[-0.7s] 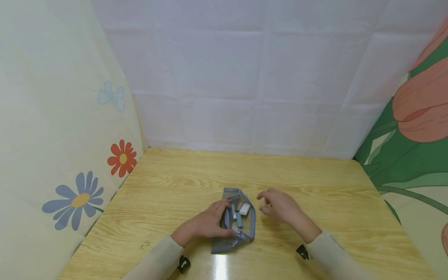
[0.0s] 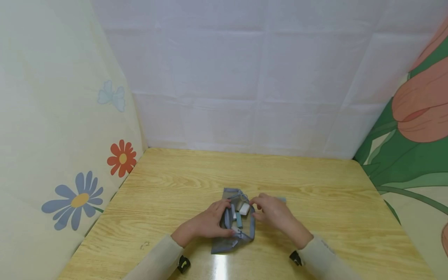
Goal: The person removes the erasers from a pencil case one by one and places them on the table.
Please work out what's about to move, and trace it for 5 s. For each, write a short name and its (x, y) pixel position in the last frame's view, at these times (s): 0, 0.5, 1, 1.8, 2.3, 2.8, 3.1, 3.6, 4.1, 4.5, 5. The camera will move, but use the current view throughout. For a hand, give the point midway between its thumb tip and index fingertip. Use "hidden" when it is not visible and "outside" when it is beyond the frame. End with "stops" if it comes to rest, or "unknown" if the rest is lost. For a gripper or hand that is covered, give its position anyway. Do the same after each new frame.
wide white eraser: (244, 209) (244, 209) (244, 210) (242, 210) (246, 206) (254, 201) (260, 199) (269, 198) (275, 201) stops
right hand: (243, 210) (239, 213) (237, 213) (236, 210) (240, 206) (248, 203) (253, 201) (263, 201) (269, 204) (273, 204) (272, 207)

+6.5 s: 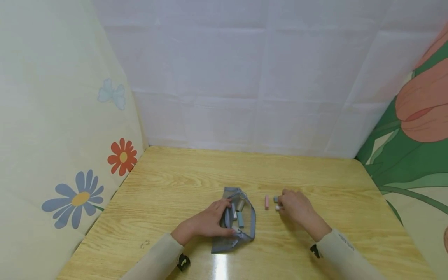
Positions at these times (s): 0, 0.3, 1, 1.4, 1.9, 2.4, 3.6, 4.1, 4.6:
right hand: (272, 209) (272, 211) (272, 213) (269, 211) (264, 210) (256, 210) (244, 214) (236, 218) (233, 219)

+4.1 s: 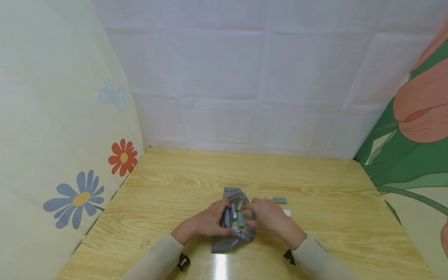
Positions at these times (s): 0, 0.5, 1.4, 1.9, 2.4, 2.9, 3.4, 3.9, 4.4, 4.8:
teal eraser: (240, 219) (240, 219) (240, 220) (240, 220) (241, 220) (243, 219) (250, 217) (265, 216) (270, 218) (272, 221)
right hand: (236, 218) (233, 219) (232, 220) (232, 220) (233, 220) (235, 221) (241, 218) (256, 216) (261, 219) (264, 222)

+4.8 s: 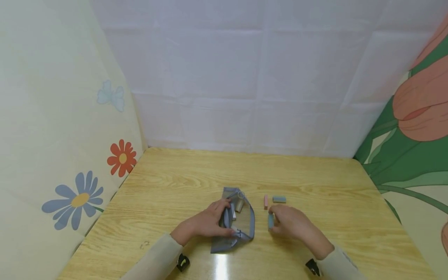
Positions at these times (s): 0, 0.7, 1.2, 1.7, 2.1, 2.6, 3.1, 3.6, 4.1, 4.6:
right hand: (263, 221) (263, 226) (261, 225) (261, 225) (255, 221) (244, 216) (237, 215) (233, 215) (229, 218) (229, 219)

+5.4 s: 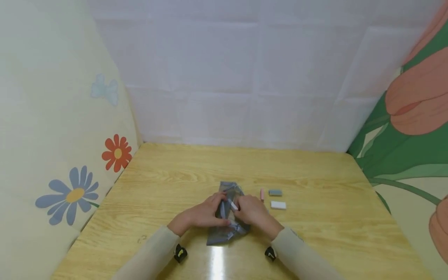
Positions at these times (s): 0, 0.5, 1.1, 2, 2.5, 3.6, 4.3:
long narrow white eraser: (233, 205) (237, 207) (240, 210) (249, 210) (257, 212) (272, 214) (279, 216)
right hand: (231, 213) (236, 214) (239, 215) (247, 215) (255, 216) (269, 217) (277, 219)

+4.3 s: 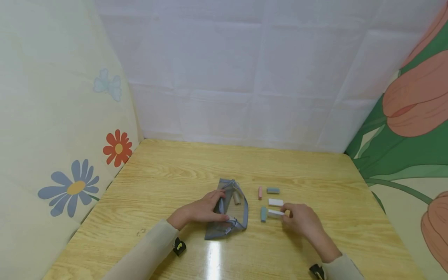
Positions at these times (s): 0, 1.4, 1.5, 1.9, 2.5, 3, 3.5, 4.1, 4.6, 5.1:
right hand: (274, 216) (275, 216) (275, 217) (272, 214) (263, 211) (255, 207) (248, 206) (239, 205) (234, 205) (232, 204)

